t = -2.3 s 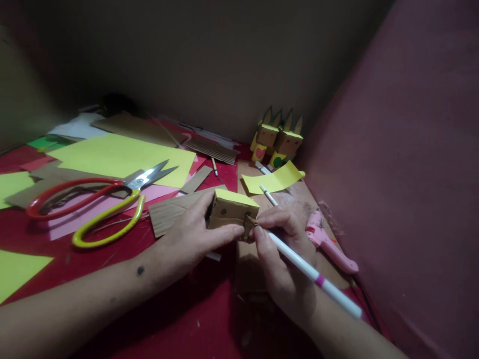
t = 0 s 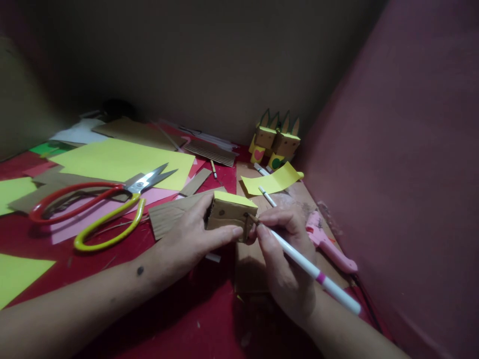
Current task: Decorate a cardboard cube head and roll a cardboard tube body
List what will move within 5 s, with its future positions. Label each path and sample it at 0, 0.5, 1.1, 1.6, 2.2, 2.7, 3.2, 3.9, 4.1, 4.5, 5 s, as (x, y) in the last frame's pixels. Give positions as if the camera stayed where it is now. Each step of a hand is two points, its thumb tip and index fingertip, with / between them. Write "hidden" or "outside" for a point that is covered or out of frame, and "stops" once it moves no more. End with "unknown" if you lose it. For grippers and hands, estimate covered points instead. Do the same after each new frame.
white marker with magenta band: (305, 263) (307, 263) (305, 263) (305, 265) (301, 264) (303, 264) (302, 264) (308, 264) (308, 264) (301, 250) (281, 226)
right hand: (261, 227)/(261, 228) (262, 226)/(262, 228) (261, 228)/(260, 230) (260, 231)/(260, 232) (256, 232)/(256, 229) (258, 230)/(259, 232) (255, 231)/(256, 231) (261, 228)/(261, 230) (261, 228)/(262, 231) (274, 212)/(273, 206) (249, 223)/(260, 203)

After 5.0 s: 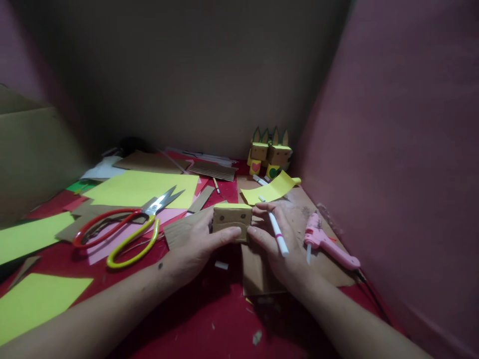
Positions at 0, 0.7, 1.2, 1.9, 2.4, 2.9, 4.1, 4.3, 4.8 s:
cardboard cube head with yellow top: (232, 221) (236, 221) (239, 224) stops
white marker with magenta band: (276, 229) (307, 267) (280, 261) stops
left hand: (242, 227)/(242, 212) (243, 227)/(239, 215) (242, 234)/(242, 215) stops
right hand: (248, 230)/(257, 211) (268, 232)/(255, 222) (247, 236)/(247, 234) stops

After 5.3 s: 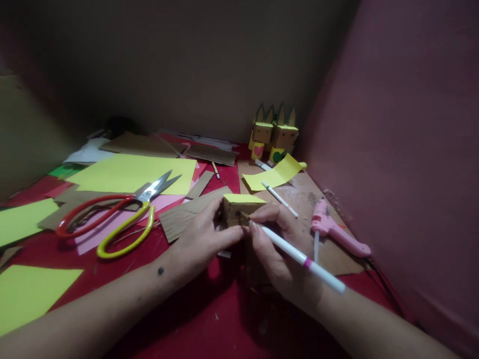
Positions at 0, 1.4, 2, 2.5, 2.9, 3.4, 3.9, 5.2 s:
white marker with magenta band: (293, 253) (293, 256) (326, 239) (328, 247) (293, 258) (289, 257) (287, 258) (319, 249)
left hand: (246, 224)/(244, 208) (247, 225)/(245, 206) (247, 217)/(244, 200) (245, 215)/(243, 199) (247, 221)/(245, 201) (244, 225)/(247, 203) (245, 226)/(247, 201) (244, 215)/(241, 198)
right hand: (254, 227)/(256, 224) (252, 232)/(252, 230) (294, 200)/(289, 196) (286, 209)/(270, 200) (253, 234)/(254, 226) (251, 234)/(252, 228) (249, 233)/(249, 228) (275, 219)/(276, 217)

